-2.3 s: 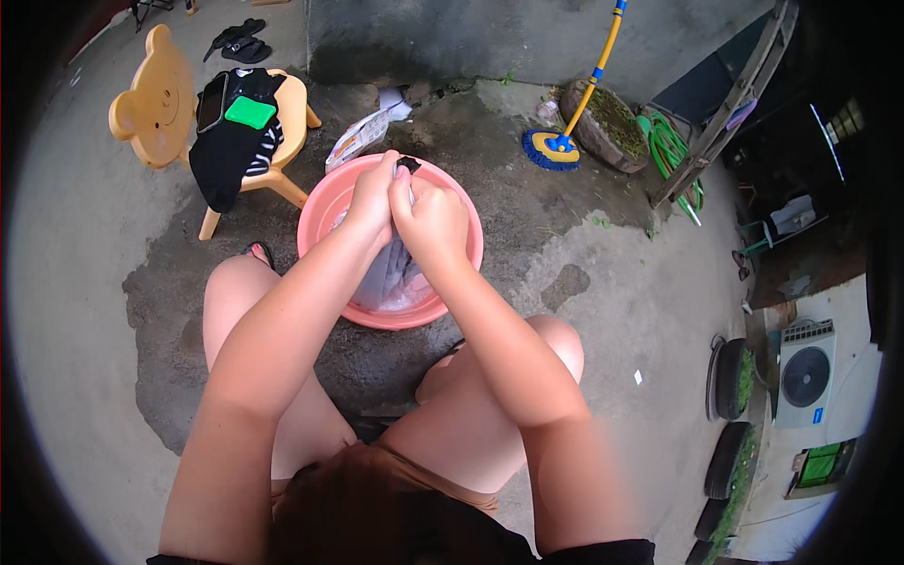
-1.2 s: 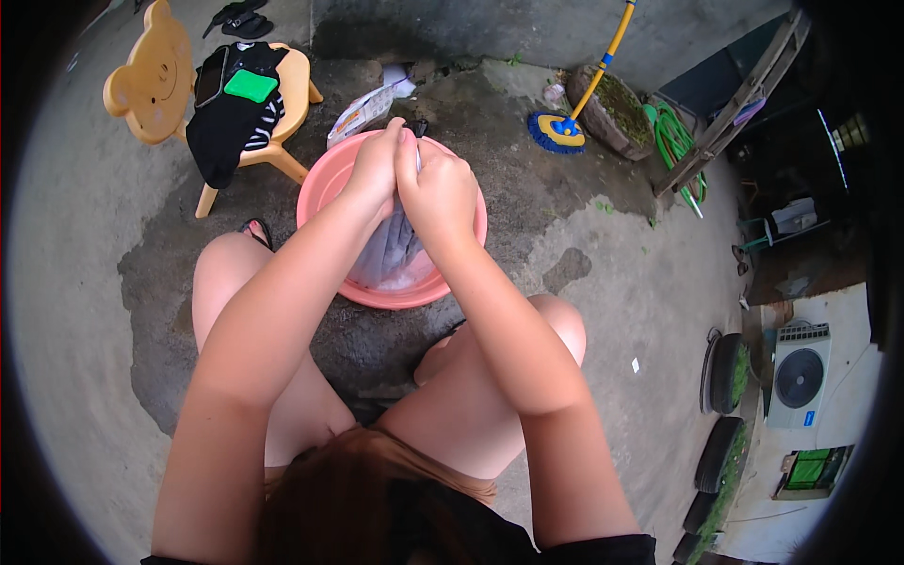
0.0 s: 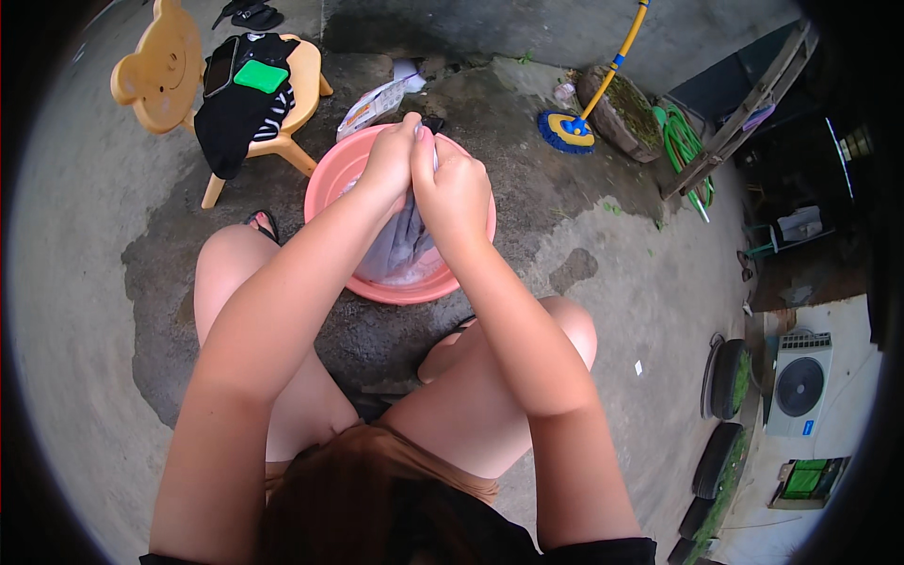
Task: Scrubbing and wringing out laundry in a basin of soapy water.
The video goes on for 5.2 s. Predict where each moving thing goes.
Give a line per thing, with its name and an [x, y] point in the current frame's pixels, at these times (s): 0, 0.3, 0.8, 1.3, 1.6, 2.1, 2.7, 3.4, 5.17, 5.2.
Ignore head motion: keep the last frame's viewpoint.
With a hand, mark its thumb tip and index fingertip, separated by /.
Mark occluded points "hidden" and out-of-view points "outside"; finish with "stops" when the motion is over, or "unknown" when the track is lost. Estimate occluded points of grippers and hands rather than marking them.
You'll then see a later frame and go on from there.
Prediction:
pale gray shirt with black trim: [398, 240] [425, 231] [410, 236] [411, 235] [434, 199] [437, 179] [435, 204] [433, 234] [434, 210] [434, 212]
left hand: [422, 119]/[442, 144] [432, 129]/[451, 152] [425, 123]/[446, 146] [430, 121]/[448, 144] [447, 113]/[461, 134] [424, 101]/[407, 89] [479, 143]/[476, 120] [490, 169]/[474, 175] [467, 188]/[452, 161] [468, 188]/[451, 162]
right hand: [432, 132]/[433, 159] [454, 121]/[449, 151] [439, 131]/[436, 160] [439, 130]/[440, 158] [485, 103]/[475, 134] [541, 124]/[539, 112] [441, 146]/[440, 133] [515, 79]/[489, 114] [465, 89]/[455, 114] [466, 89]/[457, 116]

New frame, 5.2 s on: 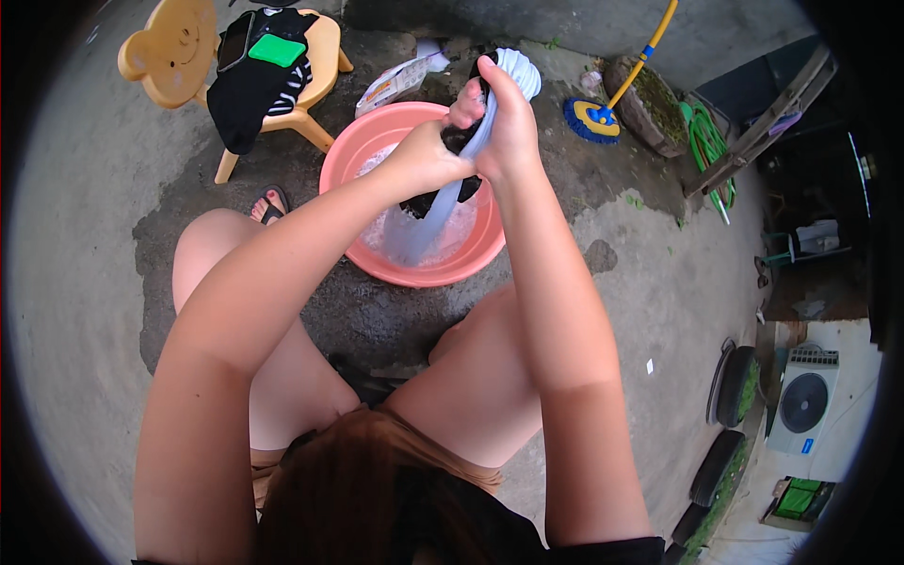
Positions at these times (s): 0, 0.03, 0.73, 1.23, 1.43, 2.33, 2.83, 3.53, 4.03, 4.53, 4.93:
pale gray shirt with black trim: [449, 191] [448, 193] [477, 155] [476, 149] [454, 184] [449, 195] [451, 184] [442, 172] [489, 144] [487, 152] [485, 151]
left hand: [485, 169]/[469, 140] [486, 170]/[469, 142] [446, 197]/[445, 145] [485, 195]/[477, 162] [490, 167]/[483, 147] [503, 162]/[489, 144] [506, 153]/[500, 143] [514, 117]/[482, 129] [502, 170]/[492, 149] [493, 173]/[489, 157] [486, 189]/[484, 165]
right hand: [485, 64]/[474, 90] [487, 64]/[476, 92] [503, 81]/[480, 101] [510, 79]/[485, 72] [453, 125]/[463, 84] [494, 61]/[485, 83] [507, 95]/[480, 98] [439, 136]/[435, 122] [523, 79]/[496, 82] [528, 70]/[506, 93] [545, 74]/[528, 85]

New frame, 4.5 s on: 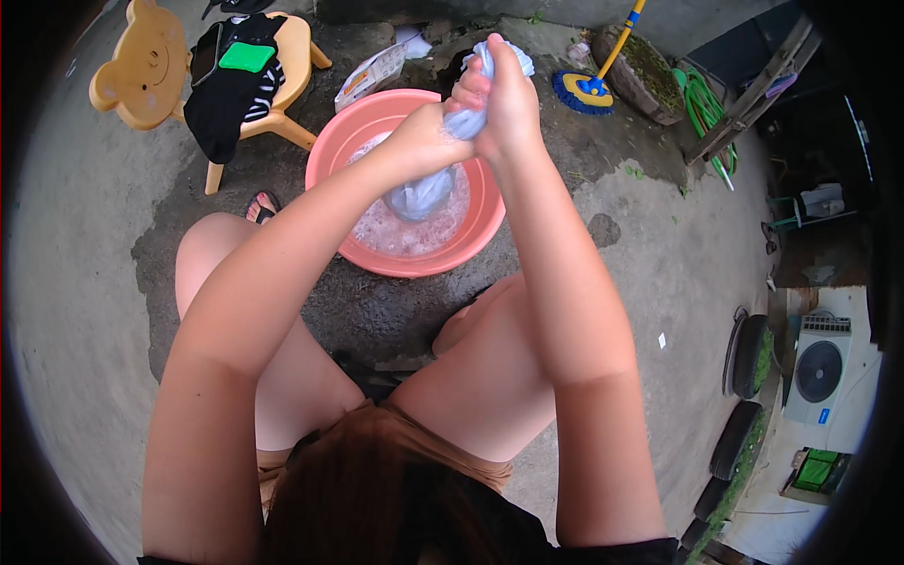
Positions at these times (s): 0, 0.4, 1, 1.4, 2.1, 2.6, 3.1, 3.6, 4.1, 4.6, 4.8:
pale gray shirt with black trim: [460, 130] [460, 129] [421, 150] [415, 155] [420, 165] [431, 153] [437, 136] [436, 167] [429, 207] [453, 198] [417, 215]
left hand: [470, 151]/[466, 136] [464, 169]/[463, 145] [430, 124]/[442, 121] [415, 105]/[428, 113] [435, 139]/[402, 125] [450, 98]/[447, 108] [407, 31]/[409, 64] [429, 59]/[447, 92] [437, 89]/[457, 106] [448, 91]/[466, 112] [422, 81]/[444, 97]
right hand: [493, 39]/[472, 66] [514, 41]/[497, 55] [476, 108]/[451, 136] [437, 99]/[402, 124] [442, 87]/[451, 113] [457, 116]/[463, 96] [489, 100]/[494, 85] [440, 90]/[457, 104] [449, 73]/[450, 92] [482, 72]/[477, 94] [426, 83]/[434, 101]

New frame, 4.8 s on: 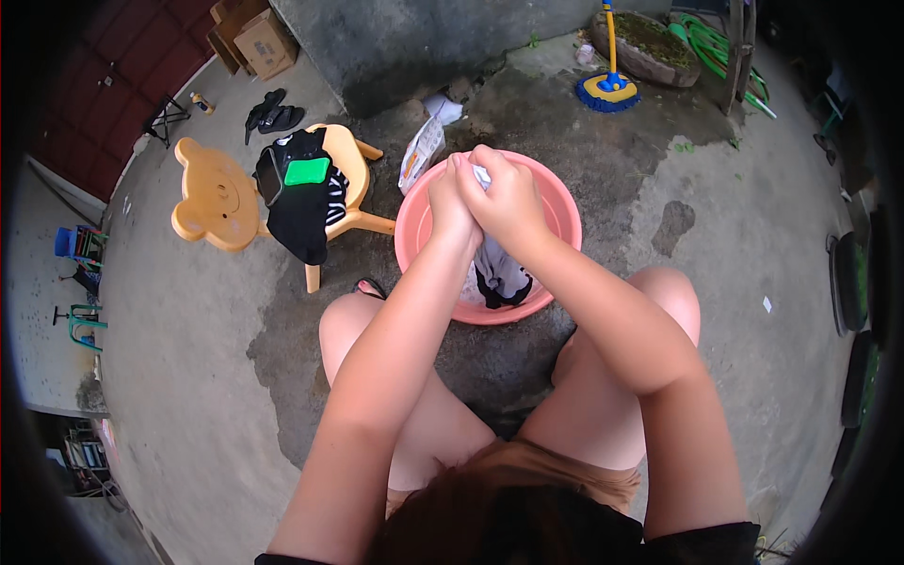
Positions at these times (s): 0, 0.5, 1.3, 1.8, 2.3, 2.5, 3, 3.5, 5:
pale gray shirt with black trim: [499, 264] [515, 239] [511, 247] [476, 275] [496, 265] [508, 248] [497, 263] [483, 276] [492, 274]
left hand: [462, 154]/[485, 160] [474, 159]/[498, 170] [477, 162]/[497, 170] [458, 159]/[482, 167] [467, 163]/[487, 170] [481, 166]/[494, 169] [452, 162]/[472, 170] [462, 161]/[487, 163] [461, 159]/[483, 164]
right hand: [464, 158]/[478, 168] [487, 126]/[498, 142] [484, 139]/[493, 152] [452, 166]/[464, 177] [459, 159]/[472, 170] [482, 137]/[492, 154] [450, 167]/[461, 175] [449, 176]/[464, 187] [450, 168]/[462, 169]

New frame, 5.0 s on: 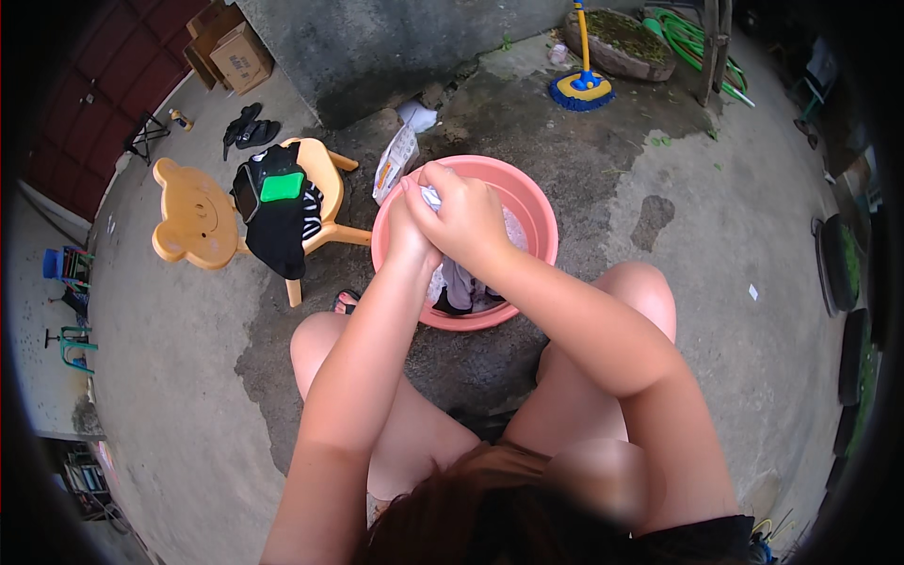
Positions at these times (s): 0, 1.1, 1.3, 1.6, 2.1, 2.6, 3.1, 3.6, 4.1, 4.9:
pale gray shirt with black trim: [460, 281] [476, 264] [475, 249] [454, 286] [453, 284] [477, 251] [468, 267] [467, 274] [473, 252] [476, 247]
left hand: [424, 169]/[448, 171] [442, 174]/[460, 176] [442, 174]/[463, 178] [420, 172]/[443, 174] [431, 171]/[453, 164] [440, 178]/[458, 174] [425, 170]/[447, 175] [424, 171]/[442, 176] [431, 170]/[454, 174] [436, 174]/[457, 177]
right hand: [411, 178]/[425, 178] [435, 162]/[448, 171] [446, 142]/[458, 152] [409, 185]/[426, 190] [425, 182]/[439, 190] [442, 149]/[455, 163] [427, 166]/[441, 178] [422, 173]/[434, 184] [433, 156]/[447, 165] [443, 147]/[455, 161]

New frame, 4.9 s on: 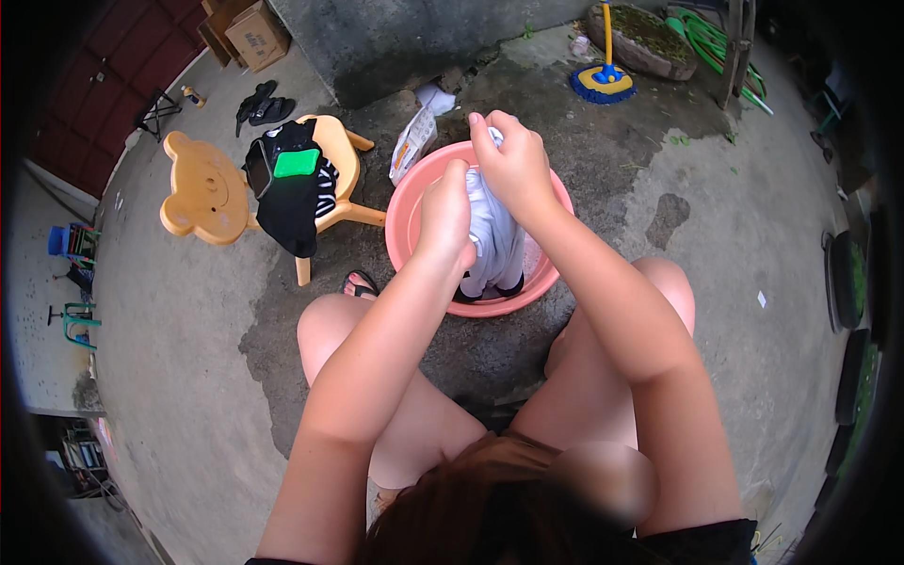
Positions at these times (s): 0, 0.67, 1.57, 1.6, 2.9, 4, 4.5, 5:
pale gray shirt with black trim: [493, 233] [485, 250] [491, 235] [490, 239] [489, 241] [473, 263] [481, 254] [488, 237]
left hand: [455, 156]/[476, 161] [448, 152]/[474, 161] [454, 152]/[475, 161] [453, 152]/[476, 161] [450, 156]/[474, 161] [435, 156]/[462, 162] [440, 150]/[463, 160] [450, 156]/[475, 167]
right hand: [464, 129]/[475, 144] [449, 146]/[462, 158] [463, 132]/[474, 142] [461, 136]/[472, 145] [456, 138]/[469, 151] [436, 161]/[450, 169] [443, 148]/[458, 160] [456, 132]/[469, 148]

